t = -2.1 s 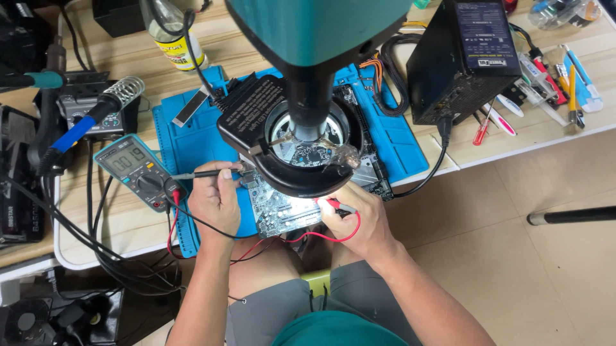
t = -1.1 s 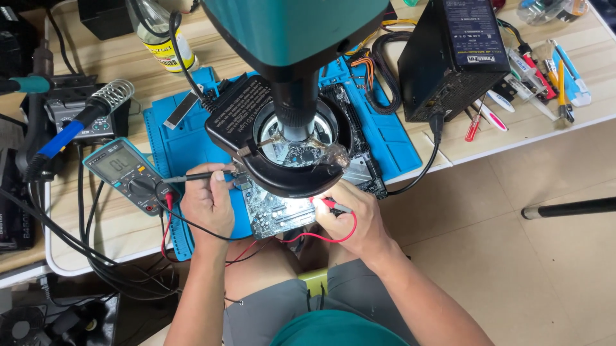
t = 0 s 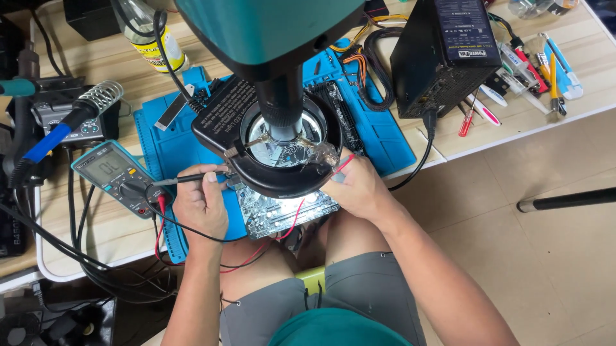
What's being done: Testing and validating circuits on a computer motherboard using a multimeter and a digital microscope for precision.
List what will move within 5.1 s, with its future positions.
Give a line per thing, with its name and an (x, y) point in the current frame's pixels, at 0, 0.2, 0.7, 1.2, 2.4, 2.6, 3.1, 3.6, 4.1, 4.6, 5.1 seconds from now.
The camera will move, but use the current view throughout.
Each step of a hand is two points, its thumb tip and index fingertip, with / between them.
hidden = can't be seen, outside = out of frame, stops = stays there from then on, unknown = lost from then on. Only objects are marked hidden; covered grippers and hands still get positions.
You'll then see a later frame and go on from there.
black multimeter probe: (191, 178) (190, 178) (190, 178) (190, 178) (189, 178) (189, 178) (190, 178) (189, 178) (184, 182) (183, 180) (178, 179)
left hand: (207, 171)/(212, 167) (206, 171)/(212, 166) (206, 172)/(212, 166) (207, 171)/(212, 166) (205, 172)/(211, 166) (205, 171)/(211, 166) (205, 172)/(210, 168) (204, 173)/(210, 167) (201, 175)/(208, 170) (200, 176)/(205, 168) (192, 175)/(200, 169)
right hand: (312, 175)/(313, 165) (310, 176)/(313, 158) (307, 176)/(313, 161) (302, 178)/(310, 164) (305, 183)/(318, 176) (304, 180)/(317, 176) (297, 179)/(308, 175) (300, 179)/(311, 176) (340, 176)/(338, 176) (310, 216)/(292, 232) (303, 215)/(326, 248)

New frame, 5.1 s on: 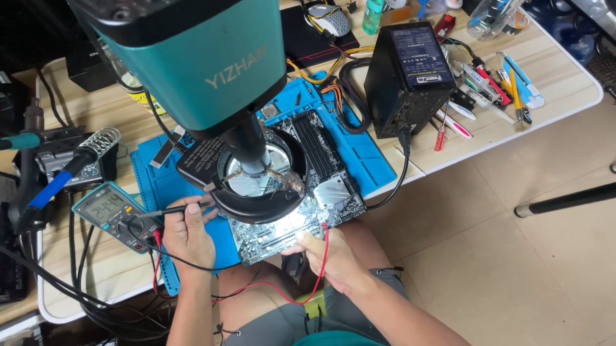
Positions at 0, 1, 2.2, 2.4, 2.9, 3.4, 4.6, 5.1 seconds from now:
left hand: (190, 205)/(197, 199) (183, 208)/(192, 200) (179, 210)/(185, 203) (179, 210)/(186, 203) (181, 210)/(187, 203) (182, 211)/(189, 205) (194, 209)/(202, 205) (195, 207)/(203, 206)
right hand: (297, 234)/(321, 265) (288, 239)/(309, 270) (291, 250)/(315, 278) (289, 249)/(313, 274) (289, 249)/(315, 273) (304, 264)/(299, 274) (314, 198)/(307, 196) (312, 199)/(307, 195)

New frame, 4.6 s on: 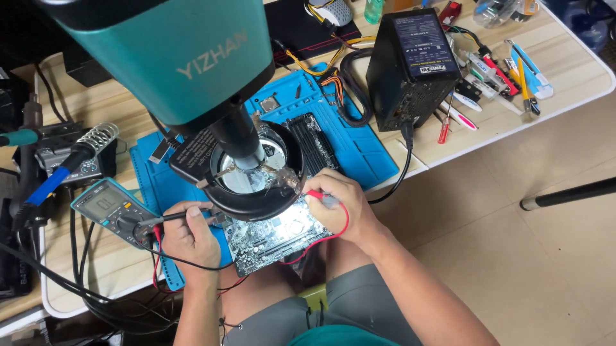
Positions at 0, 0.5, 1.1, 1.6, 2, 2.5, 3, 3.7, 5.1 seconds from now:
red multimeter probe: (319, 195) (318, 195) (323, 197) (321, 201) (312, 210) stops
right hand: (311, 195)/(304, 194) (310, 196)/(304, 193) (312, 198)/(313, 197) (311, 204)/(311, 204) (303, 211)/(304, 210) (303, 211)/(305, 210) stops

